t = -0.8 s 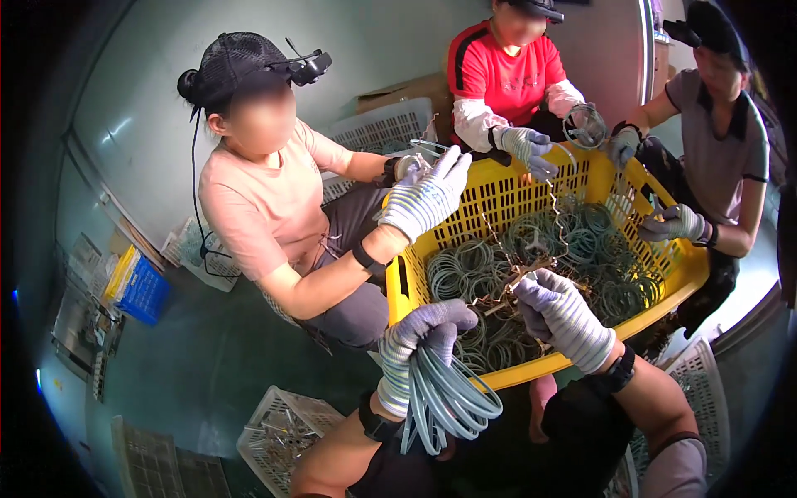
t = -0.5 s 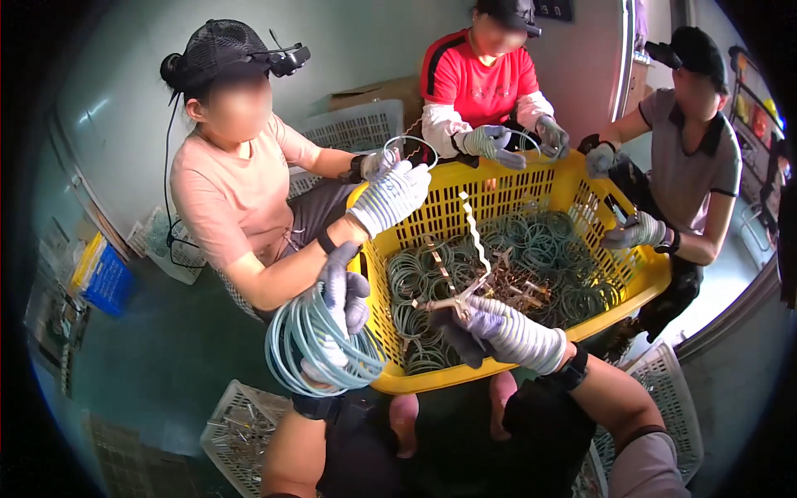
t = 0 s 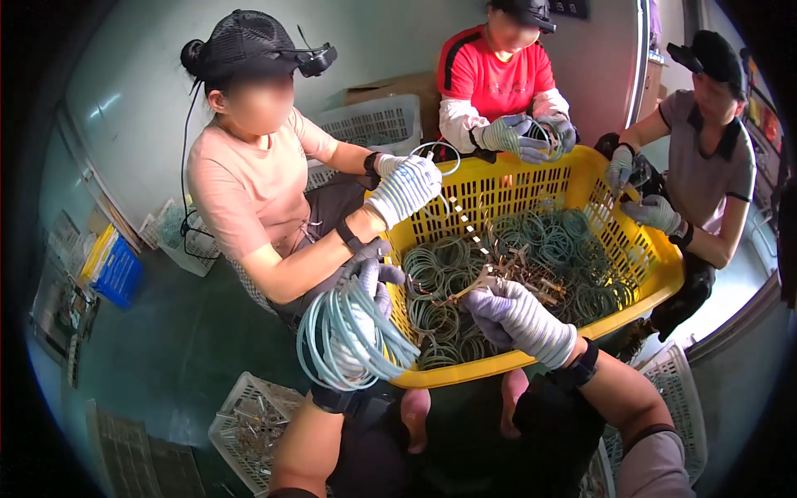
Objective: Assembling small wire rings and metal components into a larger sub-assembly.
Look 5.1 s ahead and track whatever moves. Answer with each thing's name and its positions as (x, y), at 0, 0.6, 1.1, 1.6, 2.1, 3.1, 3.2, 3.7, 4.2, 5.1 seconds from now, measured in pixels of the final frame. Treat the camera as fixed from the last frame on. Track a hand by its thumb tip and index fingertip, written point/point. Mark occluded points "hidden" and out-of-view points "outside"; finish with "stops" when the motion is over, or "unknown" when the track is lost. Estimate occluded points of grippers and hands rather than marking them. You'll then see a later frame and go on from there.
bundle of light blue rings: (354, 336) (412, 344) (403, 366) (403, 375) (402, 370) (313, 354) (318, 357) (333, 381) (345, 398) (408, 398)
three-pronged copper rack: (481, 276) (489, 285) (520, 264) (521, 255) (515, 258) (482, 297) (472, 309) (464, 316) (481, 290) (482, 282)
light blue ring: hidden hidden (446, 267) (458, 282) (456, 285) (369, 269) (379, 272) (391, 299) (416, 290) (441, 251)
left hand: (366, 266)/(391, 257) (403, 292)/(418, 276) (402, 321)/(406, 301) (407, 333)/(426, 310) (399, 324)/(395, 295) (317, 276)/(332, 287) (324, 280)/(341, 282) (355, 315)/(372, 307) (375, 348)/(394, 332) (393, 353)/(366, 289)
right hand: (474, 292)/(475, 311) (455, 303)/(449, 320) (491, 261)/(473, 276) (509, 258)/(498, 278) (509, 261)/(491, 285) (486, 316)/(473, 292) (479, 332)/(464, 302) (475, 331)/(464, 306) (487, 307)/(479, 277) (483, 294)/(476, 279)

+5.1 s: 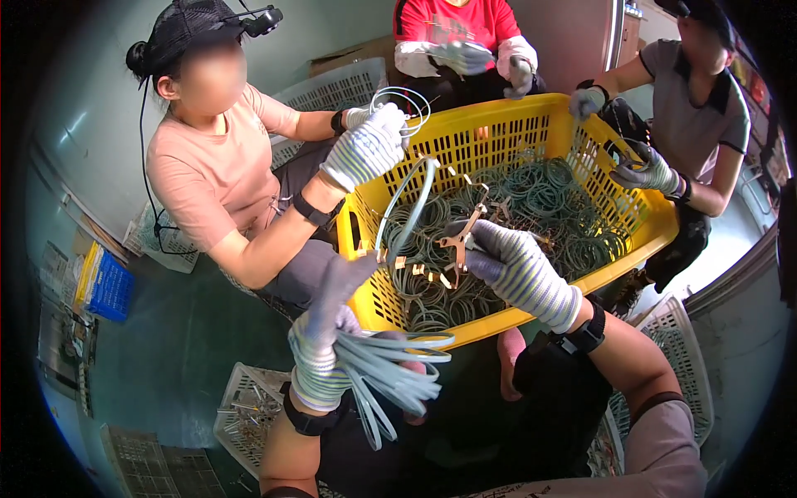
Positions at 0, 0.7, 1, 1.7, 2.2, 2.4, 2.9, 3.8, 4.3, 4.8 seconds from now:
bundle of light blue rings: (389, 376) (385, 355) (381, 353) (359, 349) (377, 358) (380, 357) (379, 355) (352, 351) (314, 340) (310, 344)
three-pronged copper rack: (458, 240) (430, 251) (418, 273) (434, 238) (421, 271) (418, 269) (426, 260) (462, 242) (489, 223) (457, 274)
light blue ring: (407, 209) (407, 218) (396, 238) (432, 209) (405, 244) (407, 248) (424, 243) (472, 221) (495, 211) (451, 270)
light blue ring: hidden hidden hidden hidden hidden hidden hidden (360, 306) (418, 261) (339, 248)
left hand: (368, 327)/(330, 261) (390, 308)/(343, 251) (341, 281)/(328, 234) (349, 282)/(333, 267) (391, 304)/(336, 240) (388, 308)/(344, 260) (377, 296)/(354, 279) (315, 275)/(319, 258) (355, 259)/(384, 255) (303, 268)/(311, 256)
right hand: (460, 253)/(451, 237) (430, 265)/(416, 277) (433, 272)/(435, 322) (437, 254)/(426, 263) (441, 272)/(422, 317) (433, 273)/(418, 314) (426, 281)/(438, 308) (450, 255)/(448, 294) (467, 241)/(450, 269) (453, 299)/(447, 274)

